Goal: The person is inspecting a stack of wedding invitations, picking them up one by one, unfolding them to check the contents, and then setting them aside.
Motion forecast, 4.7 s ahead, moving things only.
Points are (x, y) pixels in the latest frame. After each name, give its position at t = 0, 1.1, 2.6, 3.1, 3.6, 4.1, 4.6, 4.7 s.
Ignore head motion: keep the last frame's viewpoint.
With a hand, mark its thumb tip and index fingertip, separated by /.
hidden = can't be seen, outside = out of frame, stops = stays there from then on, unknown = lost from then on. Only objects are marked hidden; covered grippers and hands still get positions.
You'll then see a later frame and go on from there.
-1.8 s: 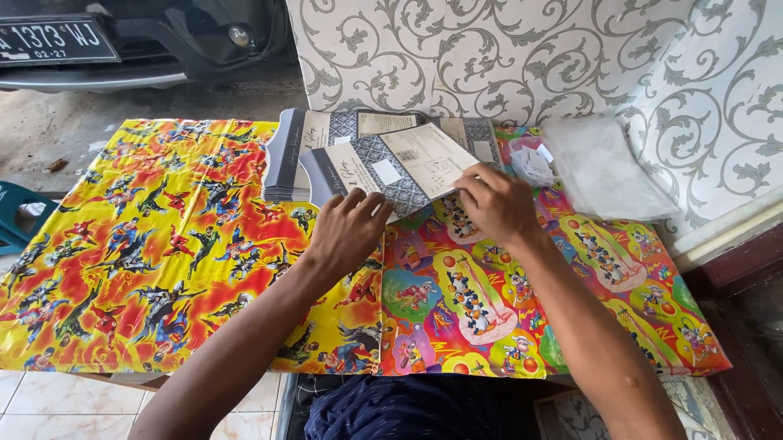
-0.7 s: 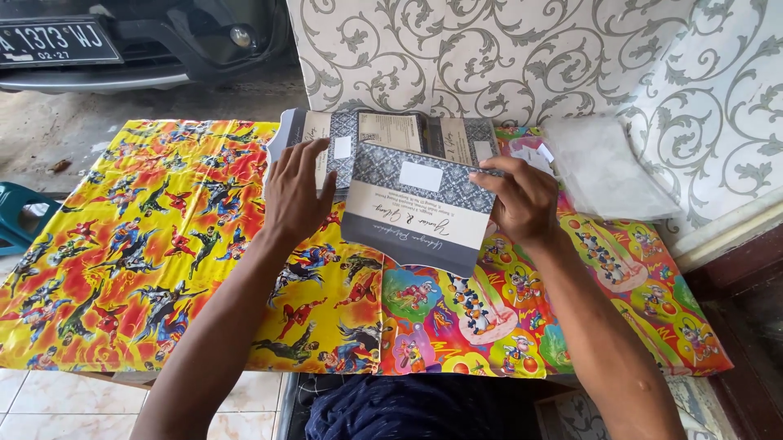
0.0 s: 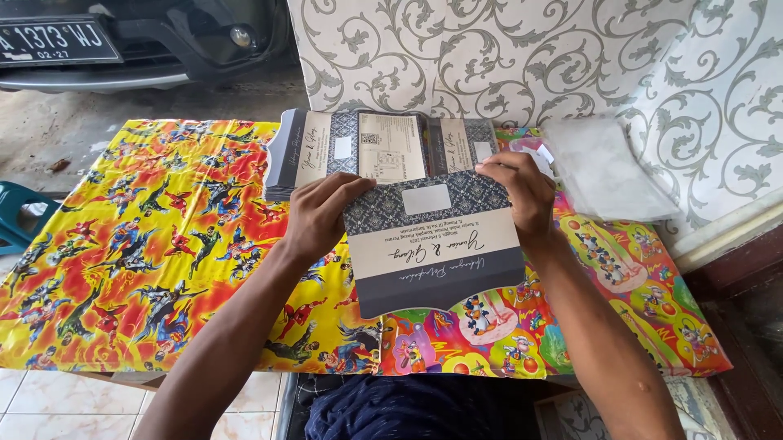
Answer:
grey and cream wedding invitation: (431, 230) (414, 196) (417, 172) (413, 177) (416, 182) (415, 184) (415, 175) (415, 172)
left hand: (361, 193)/(371, 186) (353, 186)/(354, 182) (364, 190)/(365, 171) (360, 193)/(361, 172) (361, 197)/(364, 173) (360, 200)/(364, 180) (348, 191)/(366, 170) (343, 191)/(364, 169)
right hand: (478, 171)/(472, 168) (476, 177)/(479, 168) (478, 171)/(478, 146) (468, 177)/(466, 153) (470, 179)/(468, 159) (469, 181)/(466, 164) (472, 179)/(468, 172) (474, 179)/(469, 172)

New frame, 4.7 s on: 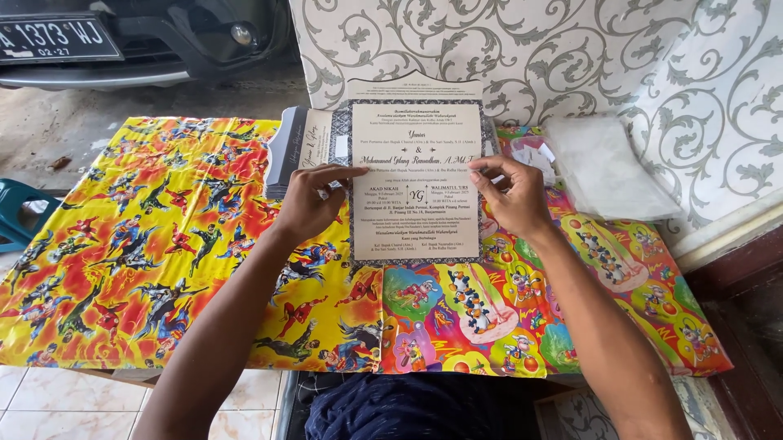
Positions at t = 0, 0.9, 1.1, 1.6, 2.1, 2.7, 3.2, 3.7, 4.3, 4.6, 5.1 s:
grey and cream wedding invitation: (416, 170) (412, 174) (414, 159) (417, 146) (413, 152) (412, 208) (413, 217) stops
left hand: (343, 189)/(365, 166) (343, 189)/(357, 175) (346, 190)/(357, 180) (356, 190)/(344, 153) (351, 180)/(347, 165) (361, 212)/(352, 184) (363, 224)/(351, 194) (364, 226)/(351, 196) (369, 236)/(353, 191) stops
right hand: (475, 177)/(470, 170) (481, 195)/(465, 173) (474, 189)/(468, 171) (470, 183)/(471, 179) (464, 196)/(472, 155) (466, 215)/(473, 180) (422, 234)/(447, 227) (357, 259)/(394, 257) (354, 260)/(395, 260) (357, 260)/(397, 259) (381, 260)/(414, 260)

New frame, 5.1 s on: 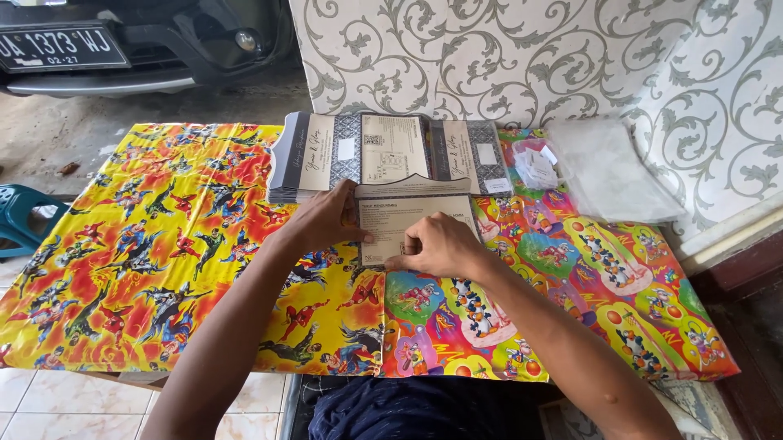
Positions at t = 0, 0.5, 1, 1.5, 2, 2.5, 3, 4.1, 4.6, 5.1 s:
right hand: (383, 265)/(416, 264) (450, 258)/(465, 250) (494, 256)/(498, 243) (461, 261)/(482, 246) (358, 261)/(399, 268) (355, 262)/(399, 267) (359, 262)/(402, 266) (421, 260)/(448, 259) (458, 260)/(480, 256) (487, 259)/(505, 251)

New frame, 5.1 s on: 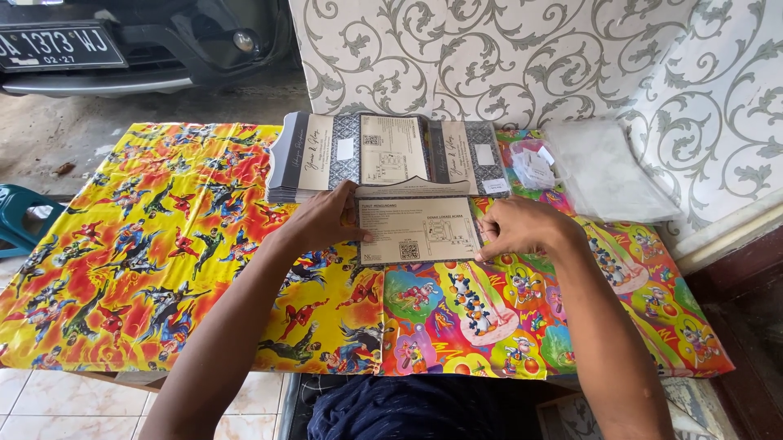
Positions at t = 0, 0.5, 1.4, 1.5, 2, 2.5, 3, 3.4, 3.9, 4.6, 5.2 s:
grey and cream wedding invitation: (417, 224) (417, 223) (417, 222) (417, 222) (417, 222) (417, 224) (416, 225) (417, 225) (418, 224) (417, 227) (437, 252)
left hand: (370, 241)/(358, 200) (369, 240)/(358, 200) (370, 240)/(357, 199) (371, 240)/(357, 198) (371, 240)/(358, 198) (370, 241)/(358, 200) (370, 241)/(358, 200) (369, 241)/(359, 199) (368, 240)/(358, 200) (370, 240)/(362, 198) (373, 238)/(372, 228)
right hand: (486, 258)/(504, 251) (489, 259)/(507, 249) (352, 263)/(397, 263) (353, 263)/(398, 263) (358, 261)/(399, 264) (380, 264)/(416, 261) (429, 264)/(449, 257) (480, 260)/(494, 248) (481, 239)/(493, 229) (450, 217)/(446, 207) (432, 211)/(457, 225)

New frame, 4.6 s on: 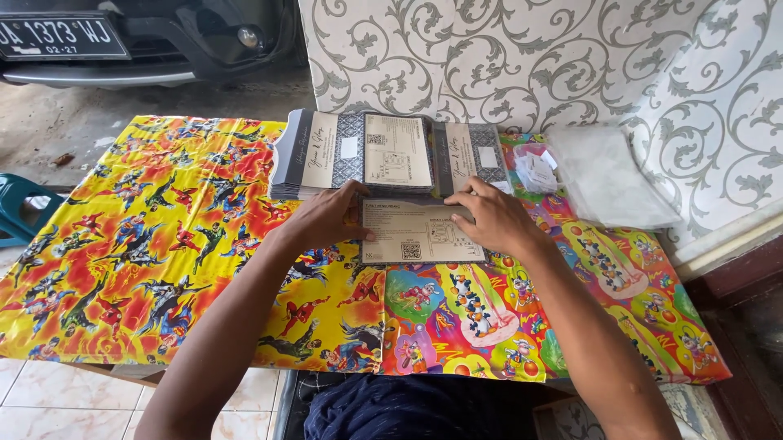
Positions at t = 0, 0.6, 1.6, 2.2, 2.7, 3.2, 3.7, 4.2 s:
grey and cream wedding invitation: (420, 227) (439, 252) stops
left hand: (373, 239)/(366, 196) (376, 236)/(375, 227) stops
right hand: (453, 218)/(449, 208) (436, 212)/(460, 226) (377, 227)/(393, 229) (378, 224)/(402, 230) (404, 215)/(430, 223) (466, 202)/(496, 214) (480, 199)/(500, 206) (381, 227)/(413, 236)

